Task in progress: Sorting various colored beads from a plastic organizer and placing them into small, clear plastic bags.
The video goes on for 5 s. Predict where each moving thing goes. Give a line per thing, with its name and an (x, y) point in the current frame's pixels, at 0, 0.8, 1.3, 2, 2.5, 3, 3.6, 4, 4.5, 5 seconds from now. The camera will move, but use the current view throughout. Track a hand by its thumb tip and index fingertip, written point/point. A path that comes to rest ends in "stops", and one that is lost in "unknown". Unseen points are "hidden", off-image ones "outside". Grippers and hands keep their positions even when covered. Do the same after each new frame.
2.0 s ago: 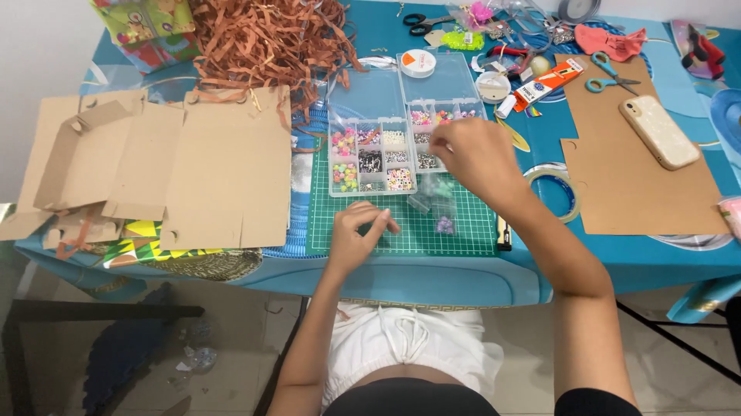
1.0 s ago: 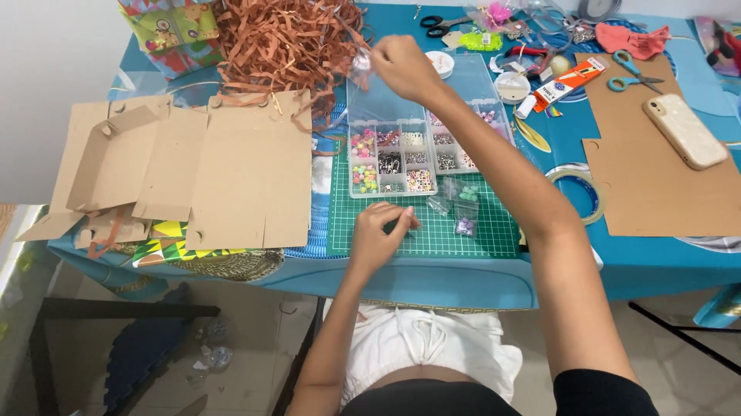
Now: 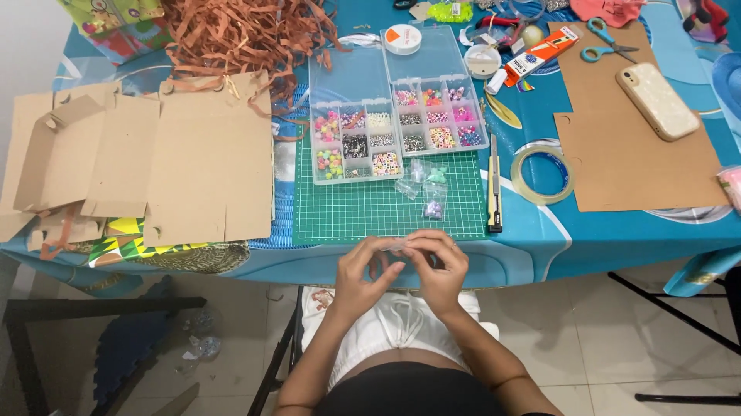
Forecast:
small clear plastic zip bag: (396, 247) (374, 223) (387, 187) (393, 184) (380, 186) (388, 201) (384, 218) (384, 216) (388, 205) (391, 204)
left hand: (403, 260)/(399, 242) (357, 214)/(361, 221) (375, 188)/(378, 176) (382, 185)/(384, 178) (367, 182)/(372, 177) (382, 196)/(382, 196) (389, 208)/(387, 214) (382, 198)/(386, 208) (385, 207)/(390, 203) (384, 207)/(386, 204)
right hand: (402, 242)/(403, 244) (380, 288)/(384, 286) (363, 369)/(359, 366) (358, 363)/(368, 355) (397, 302)/(401, 296) (389, 211)/(392, 204) (388, 221)/(386, 211) (385, 216)/(382, 218) (391, 204)/(386, 206) (398, 204)/(403, 214)

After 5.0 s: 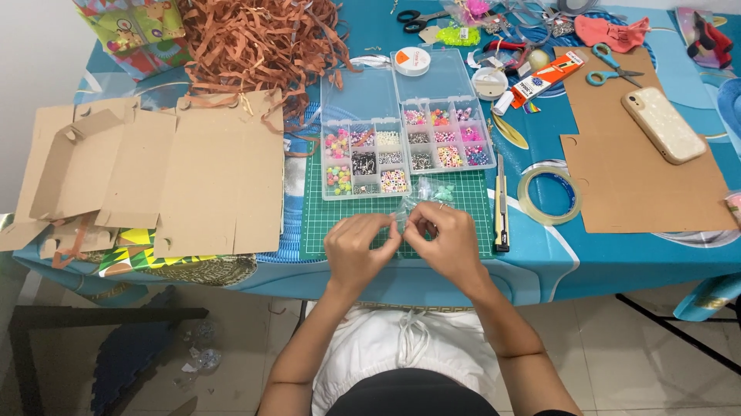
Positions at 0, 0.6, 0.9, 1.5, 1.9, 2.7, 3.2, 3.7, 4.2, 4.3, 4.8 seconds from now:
small clear plastic zip bag: (401, 221) (406, 231) (407, 236) (408, 238) (404, 242) (412, 202) stops
left hand: (393, 224)/(396, 221) (405, 241)/(409, 219) (409, 249)/(410, 229) (410, 247)/(413, 230) (414, 254)/(407, 230) (415, 209)/(407, 189) (411, 203)/(402, 183) (413, 205)/(399, 181) (413, 205)/(402, 185) stops
right hand: (407, 221)/(411, 231) (413, 229)/(422, 241) (415, 238)/(425, 249) (420, 234)/(428, 246) (402, 268)/(398, 228) (442, 110)/(450, 111) (441, 105)/(444, 103) (404, 186)/(396, 179) (438, 111)/(439, 106) (446, 102)/(449, 99) (452, 102)/(450, 100)

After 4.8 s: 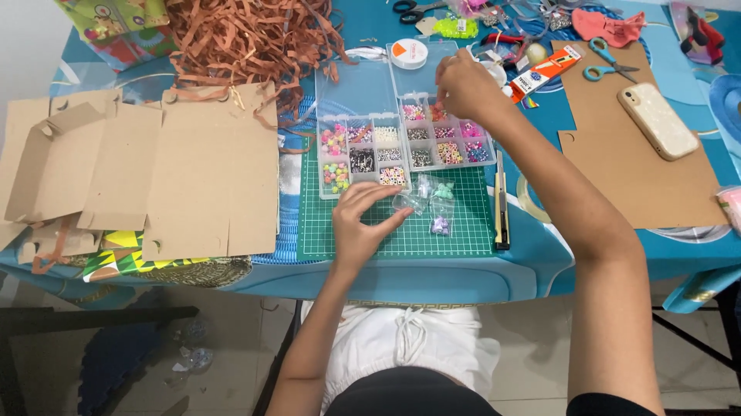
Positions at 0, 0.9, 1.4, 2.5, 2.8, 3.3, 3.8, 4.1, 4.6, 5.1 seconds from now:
left hand: (410, 211)/(399, 189) (421, 225)/(413, 203) (418, 224)/(411, 204) (416, 219)/(410, 200) (417, 219)/(411, 201) (417, 217)/(412, 199) (405, 210)/(395, 189) (402, 207)/(387, 185) (409, 215)/(397, 192) (410, 215)/(400, 193)
right hand: (446, 101)/(443, 98) (339, 128)/(337, 125) (328, 127)/(335, 127) (328, 124)/(325, 124) (339, 114)/(344, 124) (341, 126)/(332, 118) (355, 139)/(356, 142) (399, 185)/(398, 189) (358, 142)/(354, 142) (333, 124)/(327, 120)

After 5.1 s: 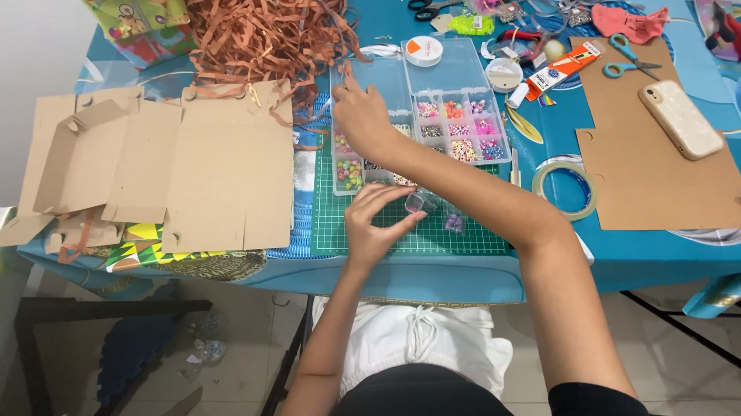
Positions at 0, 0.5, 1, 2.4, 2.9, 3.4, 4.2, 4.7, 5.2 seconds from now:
right hand: (348, 121)/(342, 116) (358, 125)/(352, 120) (357, 122)/(357, 128) (387, 139)/(389, 141) (348, 124)/(348, 124) (358, 111)/(352, 114) (344, 120)/(343, 120) (355, 119)/(348, 117) (350, 119)/(344, 124)

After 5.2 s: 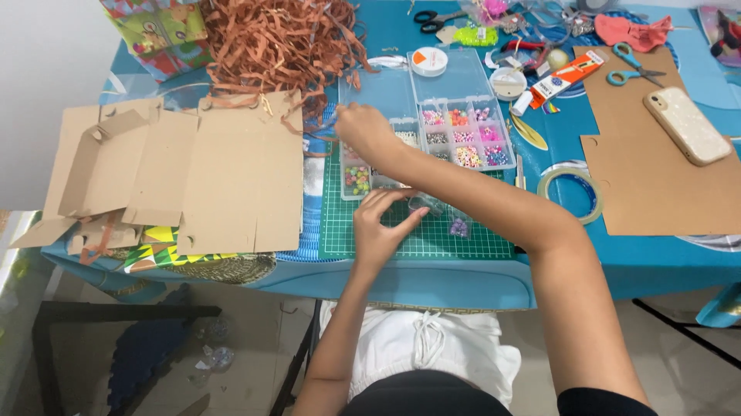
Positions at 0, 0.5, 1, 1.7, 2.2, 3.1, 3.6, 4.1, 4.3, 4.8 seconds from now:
small clear plastic zip bag: (419, 205) (409, 193) (412, 197) (410, 198) (411, 197) (398, 191) (404, 194) (408, 200) stops
left hand: (425, 209)/(415, 191) (416, 202)/(400, 183) (417, 203)/(401, 184) (417, 203)/(404, 184) (419, 203)/(405, 183) (409, 196)/(394, 180) (413, 198)/(398, 181) (417, 204)/(404, 186) stops
right hand: (357, 126)/(351, 130) (412, 187)/(409, 188) (408, 193)/(400, 187) (350, 129)/(349, 132) (358, 130)/(352, 125) (401, 173)/(405, 166) (406, 184)/(409, 171) (351, 124)/(359, 120) (353, 133)/(353, 137) (361, 142)/(357, 146)

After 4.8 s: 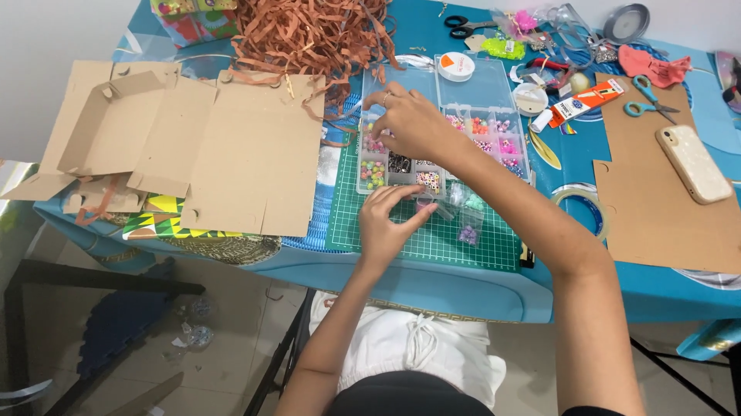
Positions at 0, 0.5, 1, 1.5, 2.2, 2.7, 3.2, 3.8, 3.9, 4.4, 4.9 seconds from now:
small clear plastic zip bag: (426, 205) (426, 204) (424, 199) (427, 210) (442, 225) (443, 228) (443, 229) (438, 235) (435, 233) (440, 244) (502, 215)
left hand: (433, 207)/(424, 188) (433, 205)/(424, 187) (431, 204)/(420, 185) (421, 198)/(432, 194) (451, 230)/(451, 222) (450, 227)/(447, 222) (443, 219)/(448, 220) (430, 218)/(437, 219) (426, 215)/(435, 217) (441, 227)/(445, 230) (439, 225)/(445, 208)
right hand: (384, 139)/(378, 141) (382, 135)/(378, 136) (429, 191)/(426, 187) (432, 200)/(430, 201) (435, 215)/(439, 204) (436, 220)/(442, 206) (442, 219)/(448, 207) (435, 218)/(441, 221) (437, 220)/(444, 226) (442, 226)/(447, 235) (516, 200)/(510, 212)

